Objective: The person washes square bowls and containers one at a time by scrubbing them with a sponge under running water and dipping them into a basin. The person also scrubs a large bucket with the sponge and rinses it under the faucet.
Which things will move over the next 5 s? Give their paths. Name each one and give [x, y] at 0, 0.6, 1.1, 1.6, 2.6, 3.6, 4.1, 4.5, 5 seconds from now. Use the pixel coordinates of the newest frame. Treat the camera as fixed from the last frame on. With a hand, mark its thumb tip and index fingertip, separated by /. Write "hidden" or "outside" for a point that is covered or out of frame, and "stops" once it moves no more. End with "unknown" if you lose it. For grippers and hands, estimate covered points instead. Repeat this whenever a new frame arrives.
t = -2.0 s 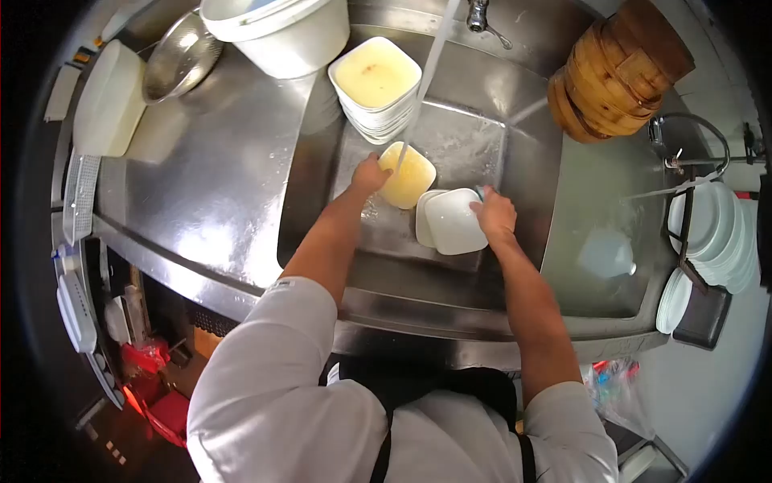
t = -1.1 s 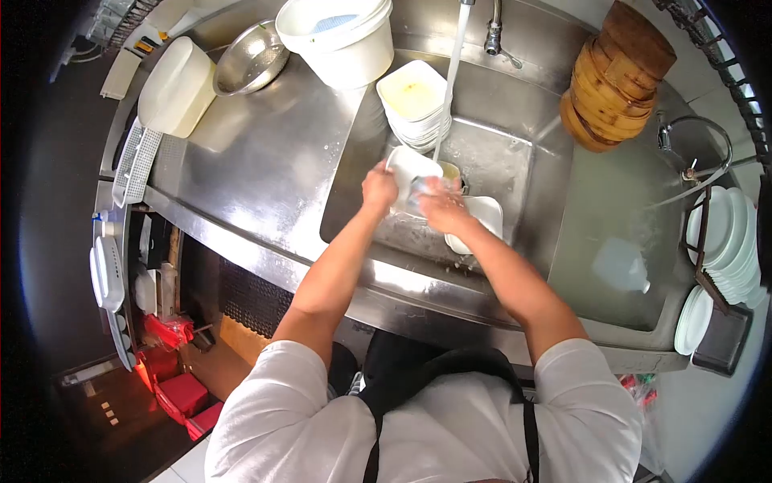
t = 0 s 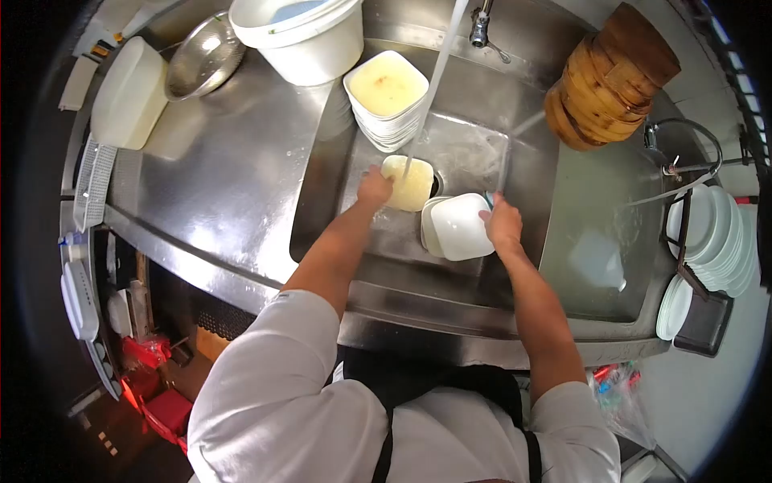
blue-green sponge: [490, 199] outside [293, 0] [382, 163] [480, 174] [493, 171] [427, 76] [434, 62] [446, 36]
white square bowl: [409, 182] [368, 177] [324, 174] [354, 195] [439, 188] [489, 141] stops
white square bowl: [386, 85] [386, 85] [386, 85] [386, 85] [386, 85] [386, 85] [386, 88] [400, 91] [401, 97]
left hand: [393, 179]/[380, 175] [377, 177]/[381, 169] [344, 168]/[349, 153] [349, 172]/[355, 165] [423, 179]/[402, 175] [417, 150]/[414, 156] [372, 108]/[358, 96] [376, 87]/[377, 86] [379, 94]/[380, 88]
right hand: [484, 213]/[493, 198] [259, 4]/outside [290, 13]/[306, 3] [383, 187]/[382, 160] [462, 186]/[476, 172] [484, 166]/[492, 167] [414, 88]/[426, 73] [436, 75]/[424, 89] [430, 93]/[434, 103]

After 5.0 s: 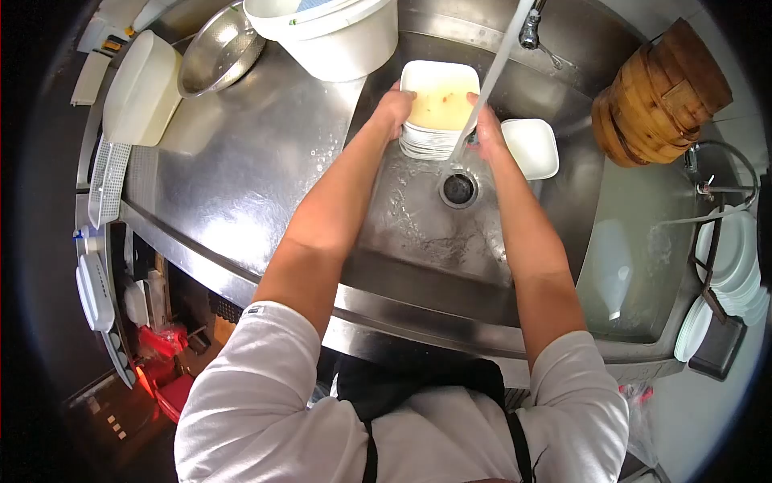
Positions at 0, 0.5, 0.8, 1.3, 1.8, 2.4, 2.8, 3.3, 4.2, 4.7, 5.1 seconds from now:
blue-green sponge: [498, 35] outside outside [417, 124] [514, 158] [512, 168] [561, 170] [484, 98] [367, 27] [462, 217] [544, 204]
white square bowl: [439, 97] [440, 95] [432, 91] [421, 107] [470, 200] [463, 198] [533, 151] [526, 148] stops
white square bowl: hidden hidden hidden [443, 96] [443, 96] [443, 96] [443, 96] [436, 87] [399, 154] [442, 199] [479, 193]
left hand: [415, 92]/[415, 85] [404, 96]/[401, 79] [403, 90]/[395, 79] [396, 120]/[383, 94] [442, 201]/[437, 189] [433, 194]/[420, 190] [413, 112]/[379, 109] [405, 88]/[393, 65] [356, 147]/[371, 132] [409, 187]/[410, 168] [457, 194]/[438, 187]
right hand: [472, 95]/[473, 104] outside outside [408, 149]/[410, 116] [531, 157]/[503, 145] [497, 184]/[509, 162] [544, 173]/[557, 174] [469, 104]/[488, 99] [337, 42]/[379, 33] [469, 242]/[468, 224] [526, 227]/[518, 196]

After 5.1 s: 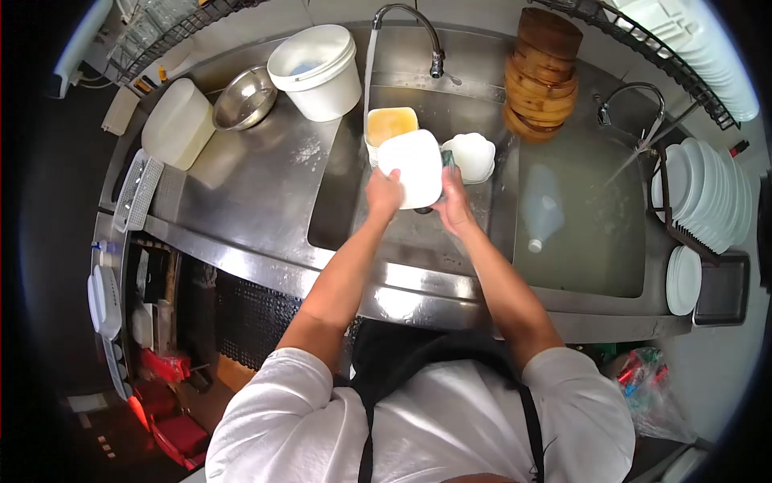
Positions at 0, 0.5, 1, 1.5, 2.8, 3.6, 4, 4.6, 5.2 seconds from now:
blue-green sponge: [448, 159] [496, 170] [471, 151] [382, 141] [465, 222] [453, 201] [423, 120] [421, 146] [477, 198]
white square bowl: [410, 168] [469, 152] stops
white square bowl: [391, 124] [391, 124] [376, 117] [383, 150] [440, 234] [435, 228] stops
white square bowl: hidden hidden [390, 115] [390, 115] [393, 130] [391, 116] [378, 118] [393, 167] [456, 220]
left hand: [397, 173]/[386, 173] [378, 132]/[360, 130] [362, 121]/[358, 106] [366, 153]/[360, 143] [373, 132]/[366, 124] [374, 112]/[375, 102] [363, 122]/[361, 98] [368, 154]/[368, 147] [428, 216]/[418, 215]
right hand: [434, 172]/[433, 162] [478, 172]/[498, 177] [466, 144]/[475, 151] [378, 167]/[374, 154] [456, 230]/[471, 222] [445, 203]/[461, 200] [422, 123]/[429, 114] [422, 161]/[415, 152] [478, 211]/[483, 196]

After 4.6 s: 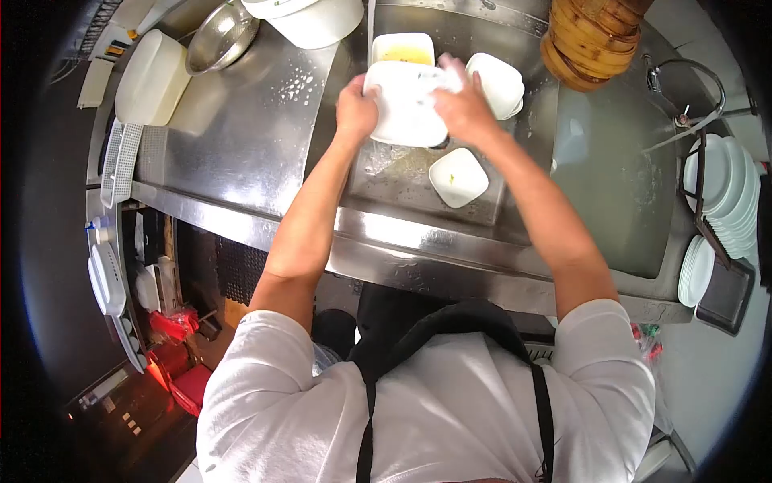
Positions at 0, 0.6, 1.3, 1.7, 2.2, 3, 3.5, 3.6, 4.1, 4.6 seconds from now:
blue-green sponge: [444, 80] [504, 143] [510, 148] [492, 147] [467, 146] [406, 99] [476, 103] [491, 132] [445, 67] [421, 63]
white square bowl: [407, 104] [478, 167] [485, 171] [471, 187] [461, 185] [461, 185] [461, 185] [461, 185] hidden hidden
white square bowl: [403, 51] [403, 51] [403, 51] [403, 51] [400, 51] [412, 81] [430, 105] [452, 136] [462, 182] [462, 182]
white square bowl: hidden hidden hidden hidden hidden [402, 47] [402, 47] [402, 47] [397, 55] [378, 69]
left hand: [374, 87]/[374, 78] [443, 156]/[432, 153] [447, 195]/[449, 192] [400, 105]/[388, 101] [375, 52]/[368, 36] [382, 76]/[382, 64] [416, 104]/[402, 105] [427, 126]/[409, 121] [385, 68]/[382, 62] [365, 86]/[358, 80]
right hand: [444, 99]/[435, 87] [504, 160]/[511, 142] [509, 164]/[518, 154] [488, 184]/[502, 176] [458, 155]/[478, 143] [403, 123]/[397, 112] [460, 115]/[466, 106] [473, 141]/[491, 127] [429, 73]/[448, 64] [407, 60]/[418, 67]

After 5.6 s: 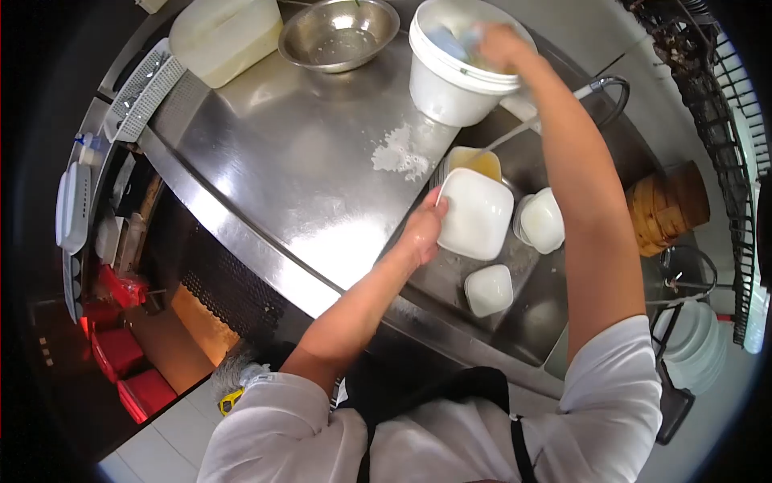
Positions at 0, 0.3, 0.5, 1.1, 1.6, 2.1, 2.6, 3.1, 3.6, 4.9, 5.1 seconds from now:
blue-green sponge: [468, 41] [471, 194] [503, 216] [566, 264] [521, 285] [542, 232] [518, 238] [559, 254] [519, 278] [560, 233] [551, 243]
white square bowl: [473, 214] [489, 206] [510, 243] [538, 258] [495, 292] [490, 295] [490, 295] [490, 295] hidden hidden hidden
white square bowl: [475, 162] [475, 162] [475, 162] [475, 162] [474, 175] [498, 186] [526, 234] [525, 244] [490, 289] [522, 316] [522, 316]
white square bowl: hidden hidden hidden hidden hidden [539, 224] [539, 224] [539, 224] [484, 180] [536, 265] [564, 261]
left hand: [447, 198]/[453, 188] [462, 193]/[460, 177] [481, 224]/[483, 209] [512, 241]/[497, 232] [456, 168]/[444, 168] [481, 175]/[494, 151] [503, 210]/[497, 192] [507, 222]/[493, 215] [454, 172]/[440, 170] [506, 220]/[510, 214] [536, 231]/[531, 220]
right hand: [471, 47]/[479, 41] [465, 215]/[465, 193] [483, 233]/[486, 216] [549, 271]/[560, 256] [511, 293]/[525, 284] [538, 226]/[539, 229] [499, 265]/[493, 257] [552, 261]/[550, 248] [509, 287]/[520, 277] [549, 253]/[550, 239] [574, 244]/[557, 225]

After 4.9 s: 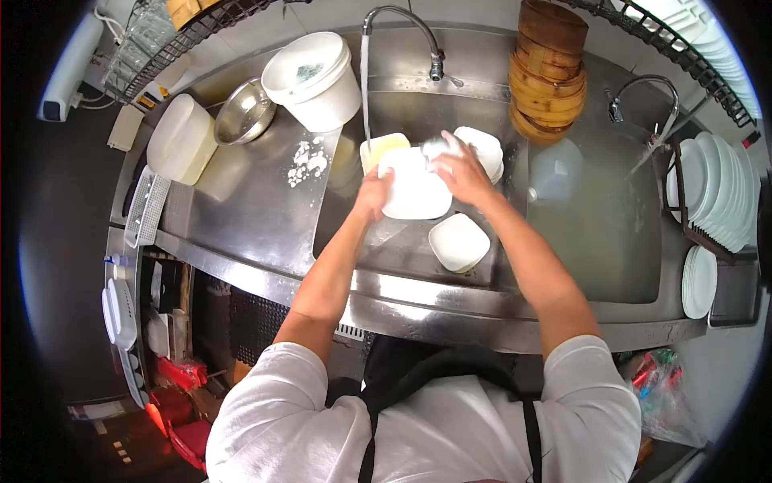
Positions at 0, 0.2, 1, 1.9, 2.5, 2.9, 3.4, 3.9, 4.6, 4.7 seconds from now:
blue-green sponge: [437, 149] [445, 163] [469, 207] [432, 185] [461, 203] [476, 212] [417, 148] [439, 172] [481, 204] [482, 212]
white square bowl: [414, 184] [429, 164] [448, 229] [454, 246] [454, 246] hidden hidden hidden hidden hidden
white square bowl: [384, 150] [384, 150] [386, 155] [411, 174] [448, 206] [449, 229] [446, 240] [446, 240] [446, 240] hidden
white square bowl: hidden hidden hidden [379, 150] [379, 150] [385, 156] [392, 156] [402, 186] [446, 211] [446, 219]
left hand: [391, 167]/[398, 162] [424, 161]/[422, 157] [367, 160]/[365, 160] [383, 164]/[384, 159] [404, 181]/[390, 177] [368, 163]/[365, 160] [372, 155]/[370, 140] [381, 175]/[379, 170] [377, 167]/[360, 172] [375, 165]/[367, 172]
right hand: [435, 169]/[433, 159] [458, 150]/[441, 146] [464, 217]/[475, 207] [424, 200]/[421, 198] [470, 203]/[484, 187] [469, 225]/[479, 214] [409, 153]/[417, 147] [428, 193]/[422, 183] [472, 212]/[485, 203] [473, 221]/[485, 209]

